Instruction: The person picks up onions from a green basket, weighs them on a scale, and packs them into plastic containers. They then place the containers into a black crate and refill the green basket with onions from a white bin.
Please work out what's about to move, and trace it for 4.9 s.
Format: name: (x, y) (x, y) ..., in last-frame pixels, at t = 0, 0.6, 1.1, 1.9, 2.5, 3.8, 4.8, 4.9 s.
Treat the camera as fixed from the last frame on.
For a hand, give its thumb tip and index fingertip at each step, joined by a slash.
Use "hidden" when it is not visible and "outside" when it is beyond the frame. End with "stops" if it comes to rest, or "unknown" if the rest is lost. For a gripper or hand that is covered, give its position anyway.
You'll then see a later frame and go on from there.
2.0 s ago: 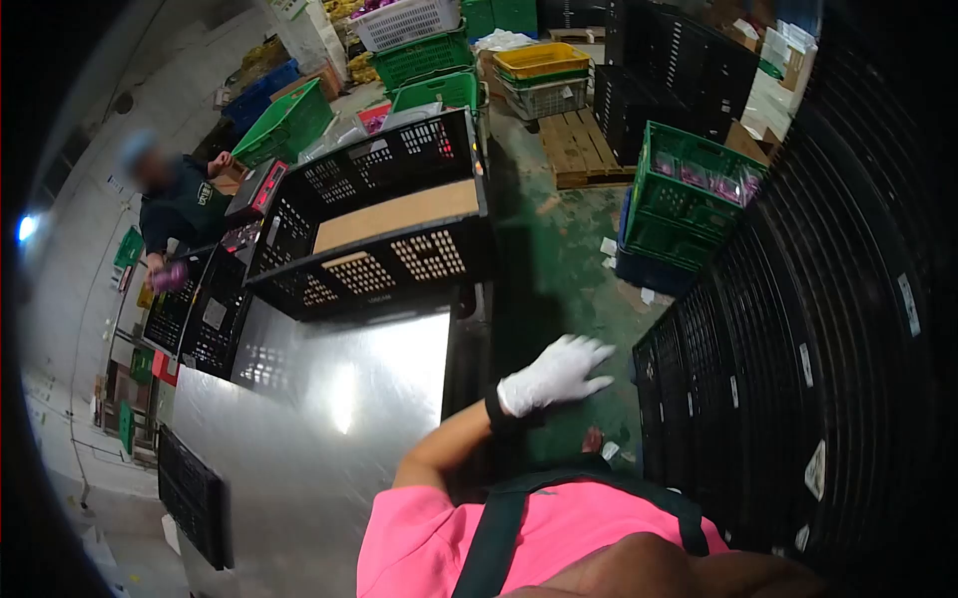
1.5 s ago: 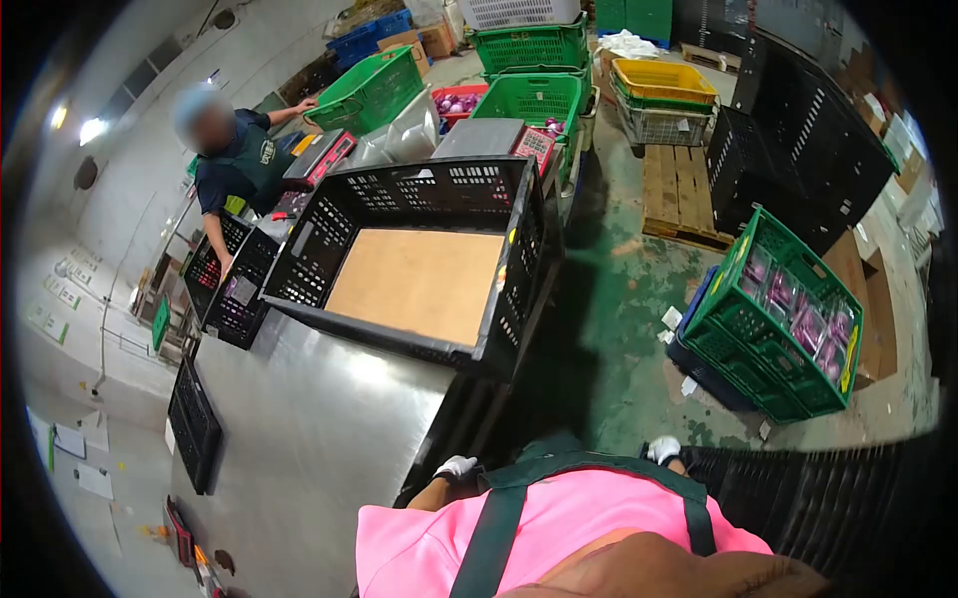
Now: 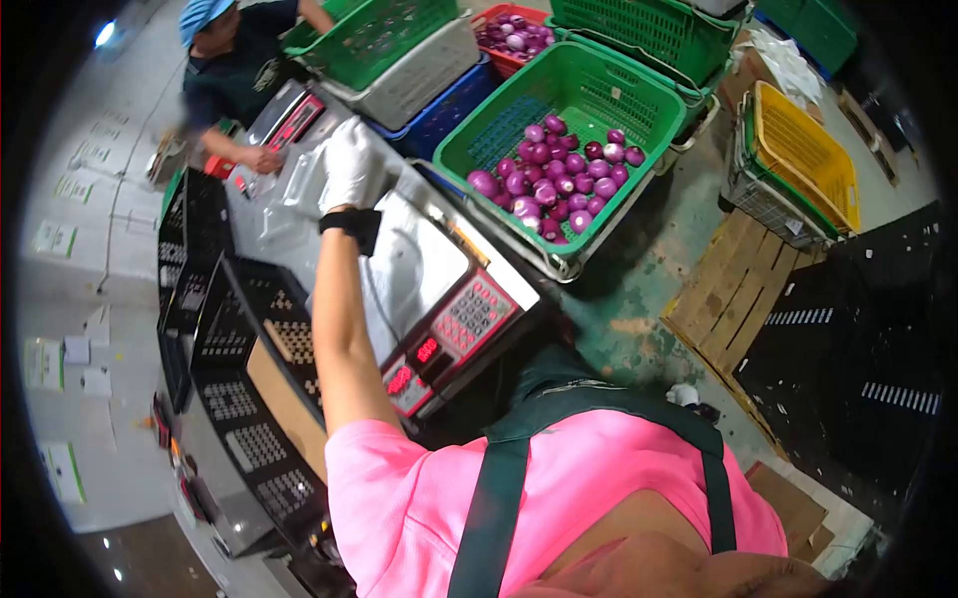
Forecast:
clear plastic clamshell container: (299, 197) (289, 175) (359, 278) (358, 282) (361, 287) (361, 287) (370, 293) (369, 294)
large red onion: (482, 184) (482, 184) (482, 184) (482, 184) (498, 165) (372, 292) stops
left hand: (364, 133)/(362, 125) (295, 161)/(305, 161) (382, 299)/(372, 289) (418, 254)/(379, 253) (470, 184)/(460, 172) (330, 423)/(302, 422) (375, 359)/(372, 353) (373, 353)/(378, 346)
right hand: (670, 383)/(667, 385) (665, 229)/(664, 236) (579, 119)/(574, 118) (516, 183)/(514, 166) (497, 138)/(485, 148) (370, 188)/(366, 187) (408, 262)/(424, 281) (411, 261)/(421, 276)

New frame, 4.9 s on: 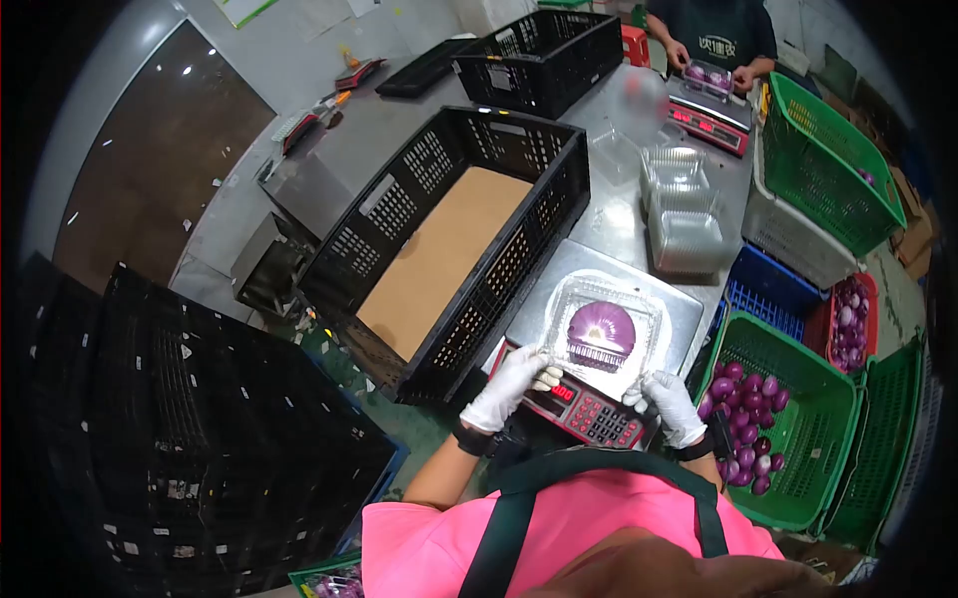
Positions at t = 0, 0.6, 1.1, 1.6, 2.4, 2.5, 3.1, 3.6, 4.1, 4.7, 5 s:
clear plastic clamshell container: (602, 329) (631, 192) (461, 171) (476, 182) stops
clear plastic clamshell container: hidden hidden hidden (618, 136) (687, 199) (666, 237) (631, 320) stops
large red onion: (600, 330) (623, 178) (465, 167) (476, 179) stops
large red onion: (699, 404) (699, 404) (699, 404) (699, 404) (699, 404) (699, 404) (694, 402) (748, 405) (740, 400) (618, 348) (620, 349)
left hand: (547, 359)/(556, 359) (584, 182)/(613, 178) (452, 158)/(458, 165) (598, 117)/(607, 116) (663, 234)/(663, 232) (631, 298)/(637, 294) (608, 384)/(606, 355) (733, 434)/(746, 399) (611, 354)/(611, 313) (570, 360)/(567, 326) (573, 267)/(592, 271)
right hand: (646, 375)/(634, 389) (655, 306)/(663, 283) (719, 327)/(722, 319) (716, 371)/(724, 363) (741, 485)/(742, 480) (744, 456)/(740, 455) (707, 390)/(699, 402) (768, 411)/(754, 399) (782, 395)/(742, 370) (637, 346)/(665, 308) (712, 390)/(690, 412)

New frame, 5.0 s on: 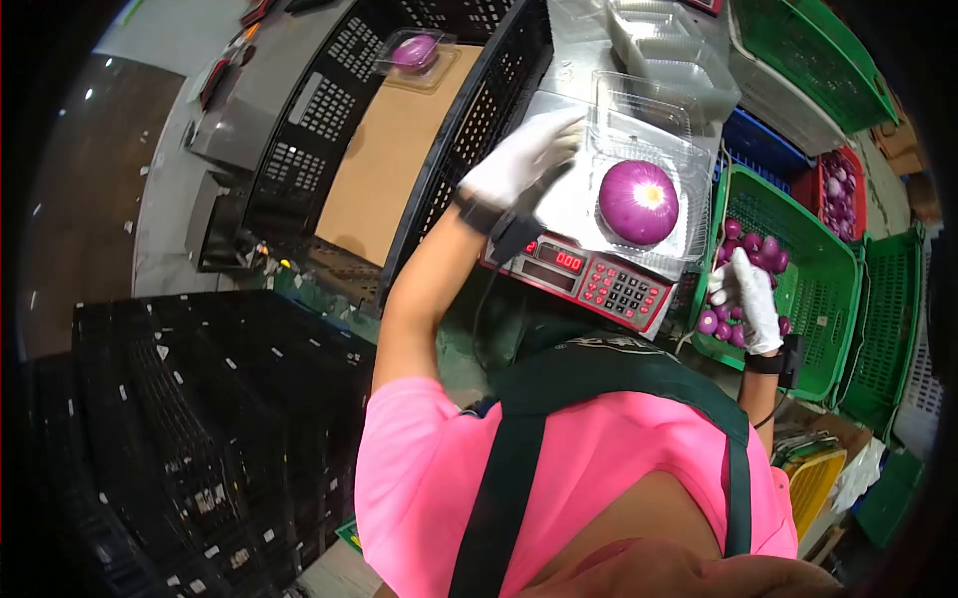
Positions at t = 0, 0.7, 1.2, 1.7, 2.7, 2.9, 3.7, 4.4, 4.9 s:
clear plastic clamshell container: (641, 179) (645, 197) outside (425, 48) hidden hidden hidden hidden (477, 50)
clear plastic clamshell container: hidden hidden hidden hidden (664, 5) (617, 72) (607, 137) stops
large red onion: (638, 202) (645, 193) outside (428, 45) hidden hidden hidden hidden (477, 49)
red onion: hidden hidden hidden hidden (701, 289) (692, 289) (743, 307) (719, 263) (602, 158)
red onion: hidden hidden hidden hidden (809, 299) (809, 299) (782, 298) (807, 272) (674, 145)
left hand: (567, 109)/(588, 115) (582, 212)/(598, 230) outside (455, 58)/(457, 70) (713, 49)/(698, 56) (649, 140)/(640, 144) (788, 265)/(782, 293) (748, 203)/(775, 231) (625, 183)/(624, 122)
right hand: (742, 248)/(719, 273) (726, 229)/(711, 252) (663, 62)/(642, 21) (810, 331)/(805, 320) (711, 283)/(711, 300) (700, 279)/(703, 295) (765, 293)/(762, 299) (801, 285)/(804, 260) (663, 162)/(683, 111)

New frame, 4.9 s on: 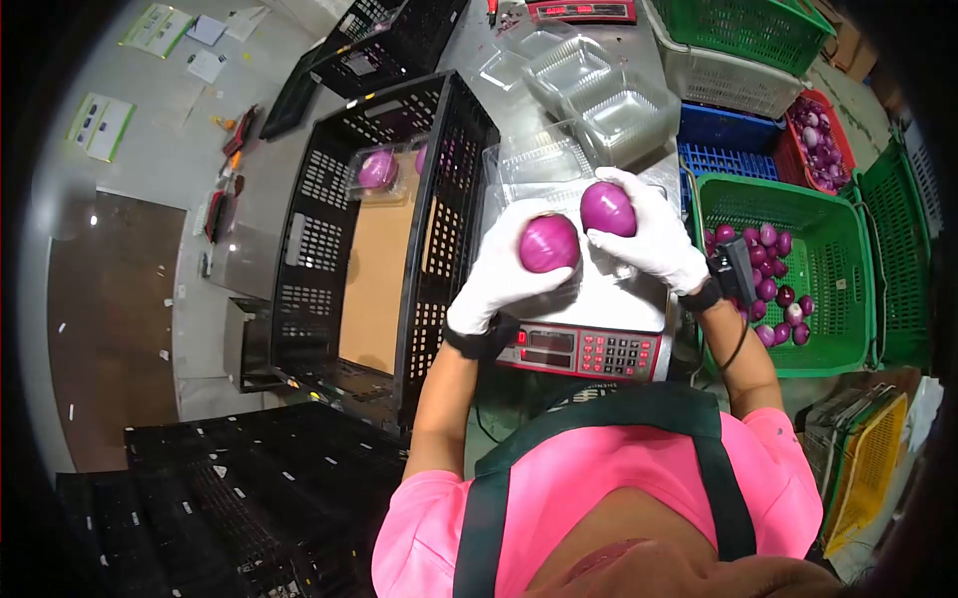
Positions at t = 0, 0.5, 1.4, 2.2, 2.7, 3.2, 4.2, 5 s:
clear plastic clamshell container: (557, 202) (557, 202) (569, 142) (369, 219) stops
clear plastic clamshell container: hidden hidden hidden hidden (610, 107) (563, 81) (563, 230) (563, 230)
red onion: (549, 245) (538, 234) (537, 133) (358, 217) stops
red onion: (608, 209) (591, 216) (606, 140) (385, 219) stops
red onion: (705, 243) (705, 243) (705, 243) (705, 243) (705, 243) (705, 243) (719, 230) (751, 282)
left hand: (567, 271)/(550, 211) (467, 170)/(482, 169) (485, 207)/(539, 171) (350, 199)/(316, 214) (639, 129)/(634, 128) (613, 127)/(608, 140) (748, 235)/(739, 253) (735, 242)/(752, 248)
right hand: (598, 235)/(604, 172) (651, 230)/(650, 236) (599, 260)/(618, 275) (724, 258)/(725, 247) (720, 337)/(722, 325) (803, 344)/(797, 338) (713, 239)/(722, 221) (773, 265)/(774, 267)

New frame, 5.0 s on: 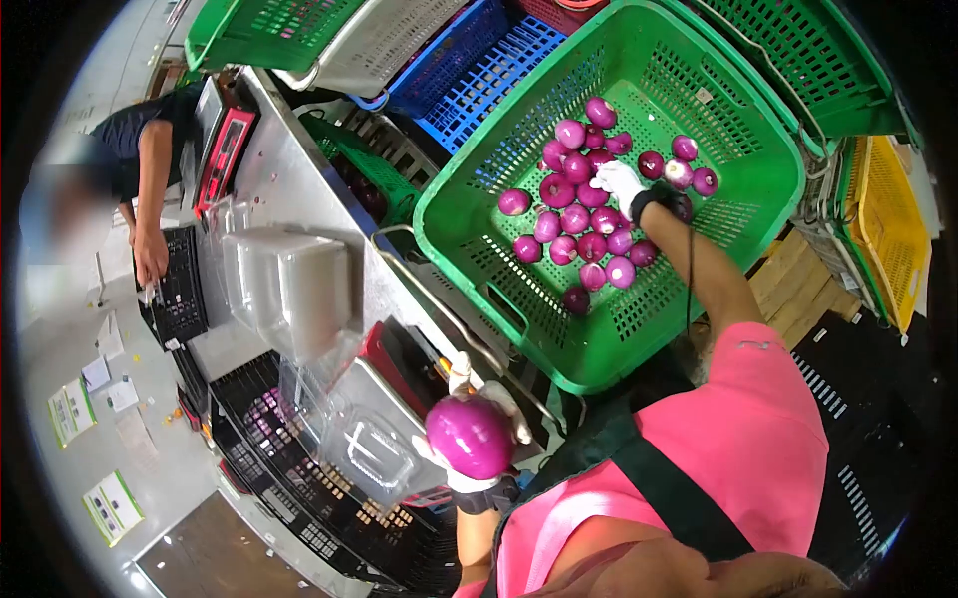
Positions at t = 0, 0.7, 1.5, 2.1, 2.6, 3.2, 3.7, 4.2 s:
clear plastic clamshell container: (352, 434) (352, 434) (352, 434) (352, 434) (352, 434) (352, 434) (360, 456) (347, 474)
red onion: (469, 435) (482, 487) (490, 515) (334, 535) (332, 549) (332, 549) (330, 531) (320, 573)
red onion: (593, 191) (593, 191) (581, 186) (349, 485) (350, 489) (350, 489) (356, 484) (330, 512)
white paper scrap: hidden hidden (285, 377) (285, 377) (295, 310) (661, 127) stops
left hand: (401, 443)/(462, 358) (424, 498)/(471, 446) (440, 536)/(478, 482) (361, 540)/(310, 523) (334, 537)/(320, 526) (342, 575)/(336, 556) (322, 513)/(314, 491) (355, 532)/(367, 525)
right hand: (598, 172)/(602, 169) (595, 182)/(607, 177) (577, 184)/(570, 190) (365, 530)/(313, 514) (259, 400)/(230, 374) (434, 85)/(431, 38) (392, 465)/(405, 467) (371, 521)/(388, 530)

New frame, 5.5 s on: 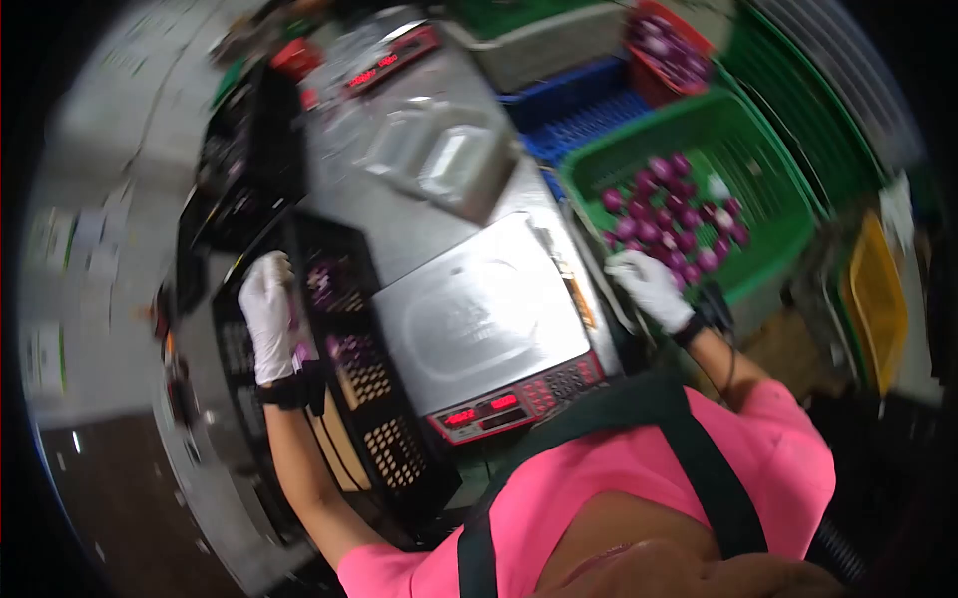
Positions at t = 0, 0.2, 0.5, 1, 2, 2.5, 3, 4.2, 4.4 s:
clear plastic clamshell container: hidden (470, 140) (471, 140) (367, 147) (444, 323) stops
small red onion: hidden hidden (702, 235) (702, 235) (669, 211) (712, 210) (623, 438) hidden hidden
left hand: (285, 256)/(298, 262) (448, 146)/(446, 141) (481, 162)/(471, 172) (381, 190)/(385, 199) (636, 309)/(620, 285) (618, 416)/(612, 375) (592, 531)/(593, 503) (682, 257)/(680, 254) (648, 226)/(657, 244)
right hand: (615, 271)/(612, 266) (630, 299)/(627, 294) (688, 297)/(684, 298) (661, 316)/(658, 316) (652, 208)/(671, 219) (710, 206)/(693, 205) (604, 427)/(601, 423) (629, 198)/(650, 199) (654, 197)/(646, 200)

